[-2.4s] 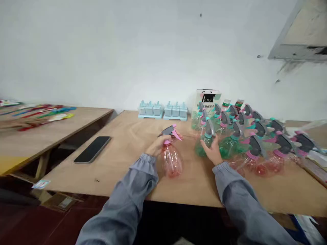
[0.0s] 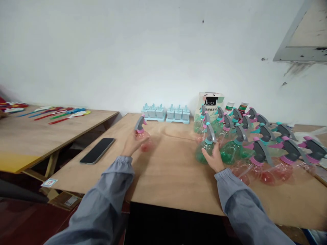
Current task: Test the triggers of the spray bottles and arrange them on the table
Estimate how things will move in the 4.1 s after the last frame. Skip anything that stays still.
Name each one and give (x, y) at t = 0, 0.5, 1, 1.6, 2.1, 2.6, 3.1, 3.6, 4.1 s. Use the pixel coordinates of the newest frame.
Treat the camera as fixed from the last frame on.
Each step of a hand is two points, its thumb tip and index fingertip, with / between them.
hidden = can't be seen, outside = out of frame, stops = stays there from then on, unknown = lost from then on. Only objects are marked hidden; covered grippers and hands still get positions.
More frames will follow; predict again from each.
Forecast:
pink spray bottle: (143, 137) (141, 125) (139, 116) (137, 118) stops
green spray bottle: (206, 148) (200, 147) (195, 147) (176, 152) (168, 159) (167, 162) (167, 160) (167, 159) (155, 149)
pink spray bottle: hidden (204, 126) (204, 126) (204, 126) (203, 129) (203, 139) (202, 142) stops
right hand: (202, 148)/(208, 139) (196, 151)/(202, 142) (191, 156)/(198, 141) (175, 162)/(182, 144) (197, 130)/(210, 125) (197, 141)/(208, 135) (196, 145)/(206, 137) stops

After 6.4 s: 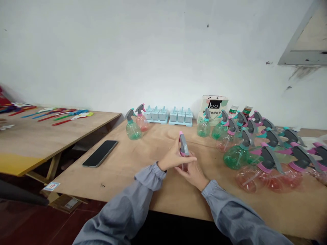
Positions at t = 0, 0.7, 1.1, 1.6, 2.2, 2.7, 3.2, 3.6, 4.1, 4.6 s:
pink spray bottle: (183, 157) (172, 162) (171, 166) (168, 168) (175, 170) (172, 168) (146, 156) (120, 143) (121, 139) (121, 139)
green spray bottle: (204, 126) (205, 125) (202, 142) (202, 154) stops
left hand: (195, 158)/(184, 133) (174, 143)/(177, 139) (173, 146)/(176, 141) (173, 150)/(177, 146) (176, 150)/(179, 148) (176, 150)/(178, 148) unknown
right hand: (176, 167)/(180, 151) (198, 123)/(210, 122) (196, 144)/(208, 136) (196, 159)/(208, 147) stops

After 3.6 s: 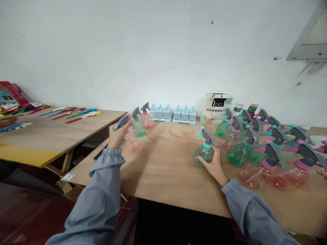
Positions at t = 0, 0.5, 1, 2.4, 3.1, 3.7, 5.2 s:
green spray bottle: (204, 151) (205, 151) (205, 151) (178, 164) (181, 165) (184, 162) hidden
pink spray bottle: (257, 172) (257, 172) (257, 172) (234, 166) (217, 153) stops
left hand: (134, 121)/(131, 120) (132, 122)/(129, 122) (128, 124)/(109, 120) (184, 148)/(190, 143) (186, 147)/(190, 144) (187, 146)/(193, 141) unknown
right hand: (199, 156)/(209, 145) (199, 156)/(209, 145) (199, 156)/(209, 145) (227, 160)/(232, 155) (214, 151)/(218, 147) stops

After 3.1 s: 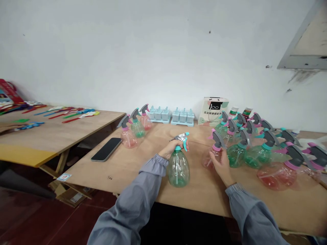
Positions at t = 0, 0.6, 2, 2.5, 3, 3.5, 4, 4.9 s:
green spray bottle: (178, 165) (181, 162) hidden (117, 148) stops
pink spray bottle: (213, 154) (213, 154) (212, 156) (212, 156) (213, 156) (200, 160) (186, 165) (179, 162)
dark green spray bottle: (237, 152) (237, 152) (237, 152) (237, 152) (237, 152) (237, 152) (237, 152) (227, 154)
right hand: (210, 152)/(214, 149) (210, 152)/(214, 148) (211, 153)/(214, 149) (210, 153)/(214, 148) (210, 153)/(214, 148) (195, 163)/(199, 150) (234, 153)/(251, 143) (223, 151)/(233, 145)

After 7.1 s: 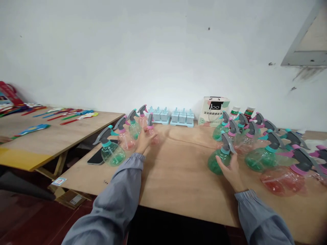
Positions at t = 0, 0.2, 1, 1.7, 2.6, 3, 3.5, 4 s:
pink spray bottle: (151, 133) (152, 131) (155, 120) stops
dark green spray bottle: (220, 159) (218, 158) (200, 159) (180, 158) (174, 165) (176, 162) (177, 159) (175, 159)
pink spray bottle: (231, 136) (231, 136) (231, 136) (231, 136) (209, 152) stops
right hand: (215, 156)/(223, 149) (216, 156)/(224, 148) (199, 160)/(204, 149) unknown

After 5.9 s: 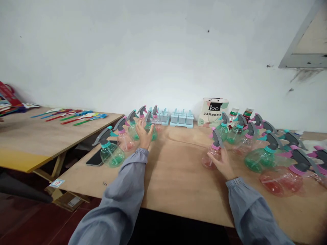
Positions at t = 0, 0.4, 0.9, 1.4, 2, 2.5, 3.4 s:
pink spray bottle: (212, 154) (195, 156) (182, 161) (177, 166) (176, 167) (175, 166) (177, 165)
green spray bottle: (222, 130) (222, 130) (221, 131) (218, 144) (215, 154) stops
left hand: (154, 125)/(146, 120) (206, 157)/(199, 136) (183, 144)/(187, 137) (182, 148)/(189, 143) (181, 148)/(185, 145) (181, 148)/(186, 145) (183, 147)/(188, 142)
right hand: (208, 152)/(212, 147) (190, 163)/(190, 152) (219, 127)/(230, 125) (215, 143)/(224, 138) (213, 155)/(221, 148) stops

